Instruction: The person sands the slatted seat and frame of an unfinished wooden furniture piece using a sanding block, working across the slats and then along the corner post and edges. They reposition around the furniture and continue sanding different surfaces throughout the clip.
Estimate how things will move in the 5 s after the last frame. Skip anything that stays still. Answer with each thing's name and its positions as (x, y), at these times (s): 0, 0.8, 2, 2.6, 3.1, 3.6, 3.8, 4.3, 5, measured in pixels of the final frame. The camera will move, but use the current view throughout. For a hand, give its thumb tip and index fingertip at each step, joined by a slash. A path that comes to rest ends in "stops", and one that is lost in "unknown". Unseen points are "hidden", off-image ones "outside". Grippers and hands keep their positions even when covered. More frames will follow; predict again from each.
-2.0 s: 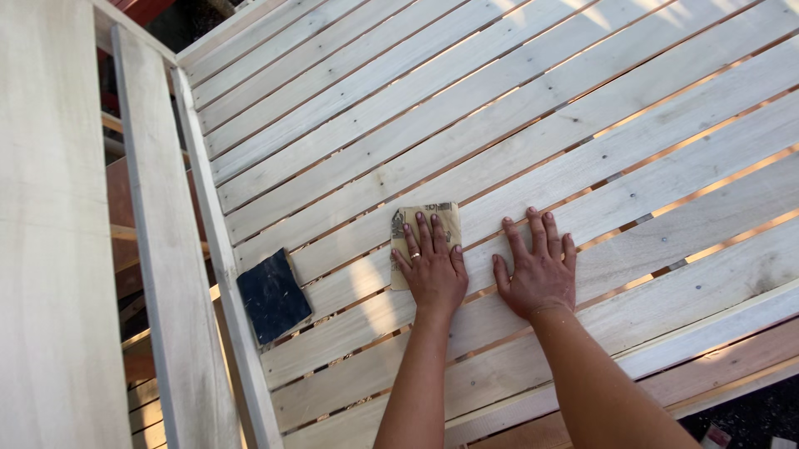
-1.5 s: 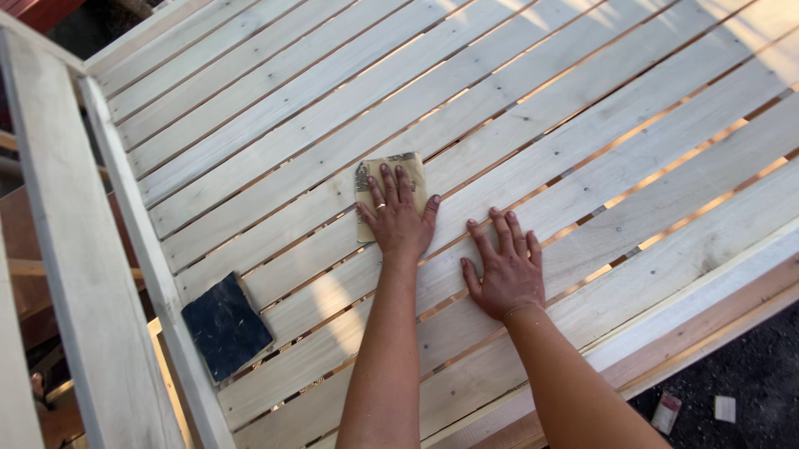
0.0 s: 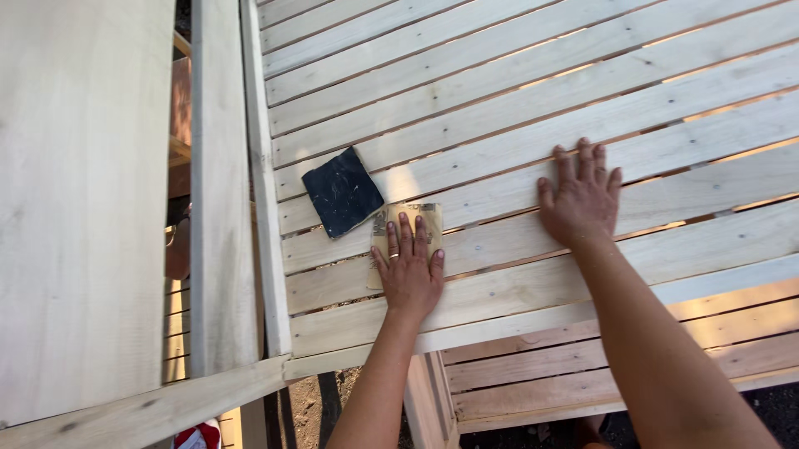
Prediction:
tan sandpaper sheet with printed backing: (406, 244) (659, 127) (623, 102) (577, 98) (584, 111) (579, 111) (569, 91) (581, 114) (561, 104)
left hand: (438, 251)/(416, 218) (716, 134)/(684, 97) (669, 99)/(632, 72) (617, 99)/(579, 78) (624, 115)/(583, 94) (612, 112)/(579, 97) (603, 96)/(573, 78) (614, 120)/(581, 100) (586, 112)/(565, 88)
right hand: (542, 179)/(560, 144) (737, 99)/(735, 67) (727, 98)/(738, 68) (701, 108)/(694, 80) (698, 113)/(695, 82) (696, 116)/(694, 86) (699, 118)/(696, 88) (696, 118)/(694, 88) (700, 123)/(698, 91)

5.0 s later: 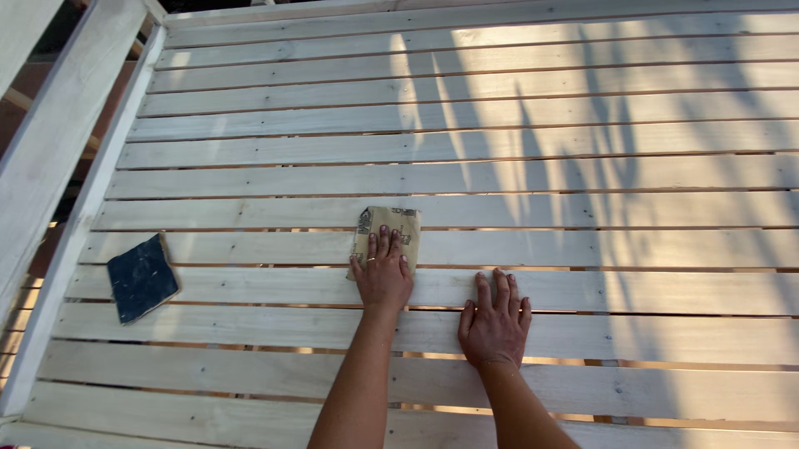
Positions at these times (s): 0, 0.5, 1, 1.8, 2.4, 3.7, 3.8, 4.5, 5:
tan sandpaper sheet with printed backing: (385, 244) (388, 260) (387, 267) (352, 315) (342, 304) (312, 306) (312, 312) (232, 268) (198, 235)
black sandpaper sheet: (142, 278) (142, 278) (142, 278) (142, 278) (142, 278) (204, 239) (261, 232) (299, 222) (299, 222)
left hand: (401, 259)/(395, 231) (406, 275)/(397, 249) (407, 284)/(398, 256) (371, 334)/(359, 304) (365, 320)/(350, 288) (240, 249)/(219, 237) (281, 239)/(269, 226) (144, 297)/(117, 278) (151, 292)/(131, 267)
right hand: (471, 304)/(481, 274) (474, 301)/(484, 271) (472, 299)/(484, 270) (463, 286)/(474, 257) (474, 278)/(484, 251) (300, 301)/(309, 266) (299, 301)/(308, 266) (206, 287)/(213, 246) (167, 234)/(175, 198)

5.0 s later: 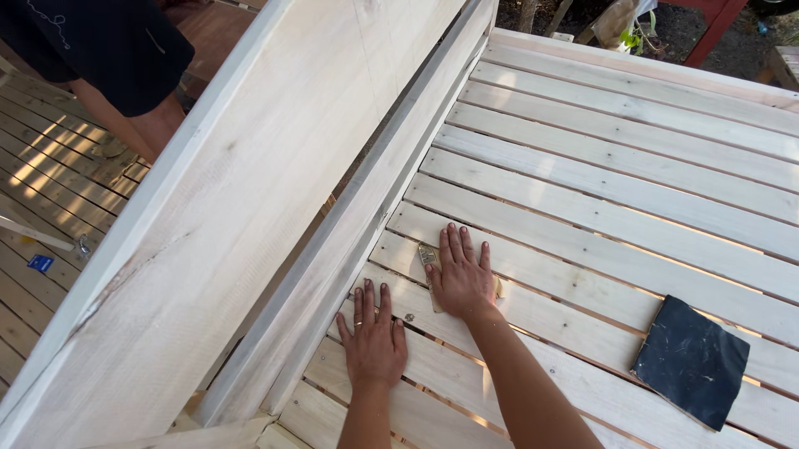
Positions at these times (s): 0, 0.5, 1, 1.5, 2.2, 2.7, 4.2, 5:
tan sandpaper sheet with printed backing: (458, 278) (465, 281) (461, 271) (480, 279) (450, 281) (460, 290) (481, 305) (483, 309)
right hand: (429, 265)/(447, 229) (432, 313)/(452, 268) (448, 275)/(450, 274) (452, 300)/(463, 263) (427, 296)/(427, 260) (439, 319)/(436, 282) (454, 284)/(466, 261) (459, 279)/(470, 267)

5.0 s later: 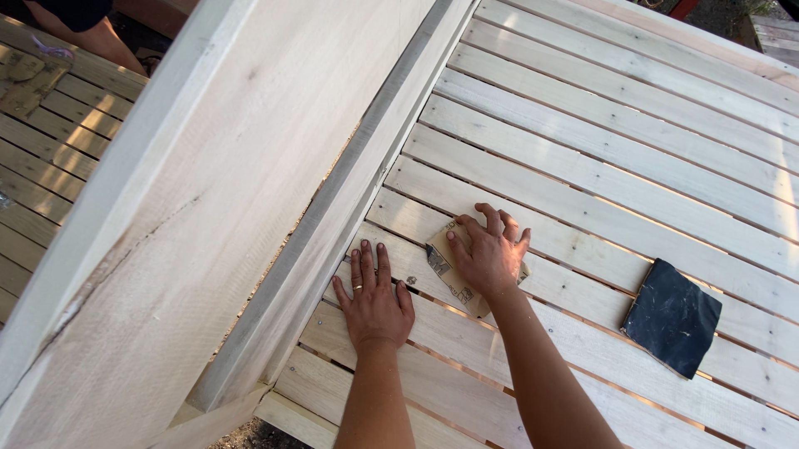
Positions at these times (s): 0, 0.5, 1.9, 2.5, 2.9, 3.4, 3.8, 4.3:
tan sandpaper sheet with printed backing: (474, 268) (485, 273) (460, 267) (469, 265) (464, 265) (456, 280) (456, 302) (454, 278)
right hand: (453, 239)/(462, 227) (463, 246)/(468, 231) (448, 241)/(452, 222) (444, 246)/(456, 225) (437, 243)/(449, 221) (434, 273)/(453, 235) (437, 292)/(447, 252) (434, 269)/(452, 232)

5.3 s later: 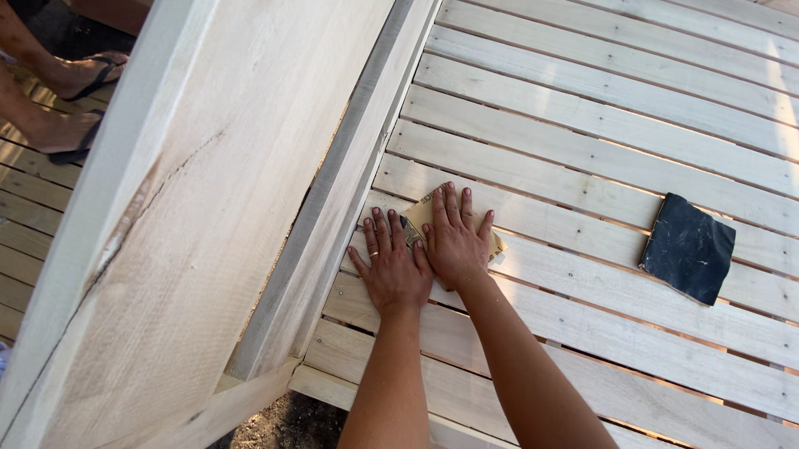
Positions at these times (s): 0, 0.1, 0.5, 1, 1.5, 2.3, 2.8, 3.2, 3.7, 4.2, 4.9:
tan sandpaper sheet with printed backing: (451, 234) (454, 244) (452, 230) (450, 236) (436, 239) (431, 228) (414, 258) (413, 240) (421, 245) (424, 253) (397, 230)
left hand: (417, 243)/(389, 212) (413, 241)/(389, 207) (413, 241)/(393, 208) (410, 239)/(391, 208) (401, 254)/(383, 212) (428, 216)/(411, 184) (400, 252)/(383, 219) (403, 233)/(382, 200) (412, 237)/(389, 204) (414, 254)/(391, 219) (391, 224)/(361, 200)
right hand: (428, 227)/(443, 190) (427, 237)/(438, 198) (428, 225)/(435, 191) (426, 228)/(433, 193) (485, 199)/(491, 171) (472, 200)/(482, 177) (461, 201)/(477, 173) (455, 203)/(462, 177) (456, 198)/(464, 173) stops

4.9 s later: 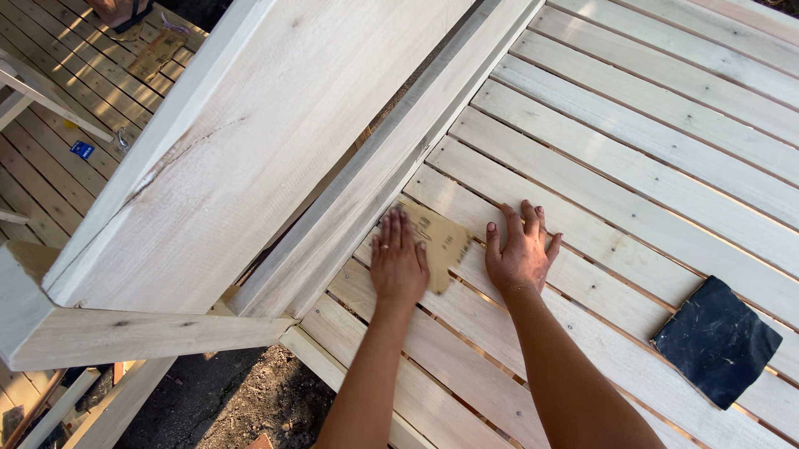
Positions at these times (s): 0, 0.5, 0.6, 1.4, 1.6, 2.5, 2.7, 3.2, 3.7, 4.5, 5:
tan sandpaper sheet with printed backing: (427, 246) (431, 246) (424, 233) (467, 285) (431, 253) (459, 288) (478, 300) (485, 301) (473, 280) (480, 303) (479, 286)
left hand: (423, 238)/(401, 209) (430, 253)/(418, 220) (423, 234)/(407, 204) (481, 310)/(475, 272) (436, 272)/(428, 237) (405, 251)/(397, 224) (408, 249)/(400, 221) (412, 257)/(405, 223) (419, 261)/(410, 227) (428, 257)/(418, 227) (429, 255)/(418, 227)
right hand: (493, 225)/(504, 208) (494, 224)/(506, 206) (492, 223)/(506, 205) (489, 226)/(503, 207) (490, 224)/(502, 208) (449, 274)/(451, 238) (467, 274)/(474, 245) (460, 254)/(470, 247) (456, 237)/(473, 243) (464, 251)/(478, 257) (461, 244)/(475, 243)

